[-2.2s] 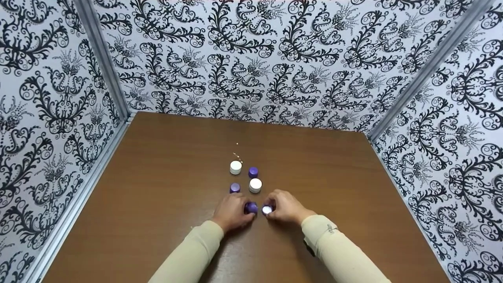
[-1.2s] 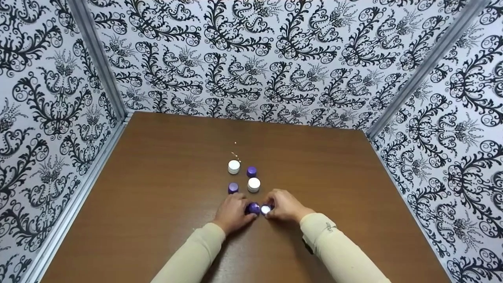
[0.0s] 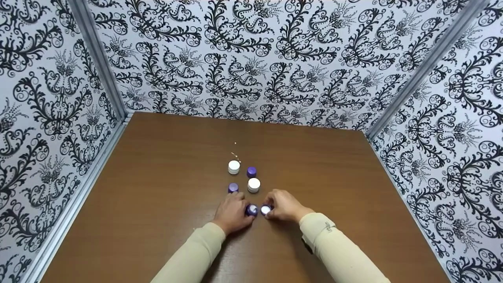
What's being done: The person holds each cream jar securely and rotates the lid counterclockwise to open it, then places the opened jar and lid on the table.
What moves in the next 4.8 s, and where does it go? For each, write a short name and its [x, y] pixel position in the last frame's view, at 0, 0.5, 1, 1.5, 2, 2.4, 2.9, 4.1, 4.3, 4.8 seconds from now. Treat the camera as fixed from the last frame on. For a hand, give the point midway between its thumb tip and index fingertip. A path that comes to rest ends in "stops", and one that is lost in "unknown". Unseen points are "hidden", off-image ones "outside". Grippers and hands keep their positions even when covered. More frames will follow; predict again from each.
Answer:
left hand: [252, 215] [251, 215] [250, 216] [251, 216] [252, 216] [251, 210] [251, 190] stops

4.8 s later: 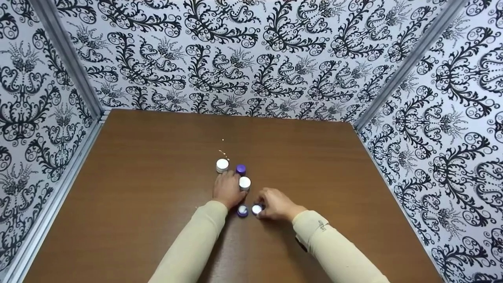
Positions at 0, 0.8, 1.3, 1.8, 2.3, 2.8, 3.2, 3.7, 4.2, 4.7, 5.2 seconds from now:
right hand: [259, 212] [259, 213] [259, 213] [259, 213] [259, 212] [259, 212] [260, 207] [252, 188] stops

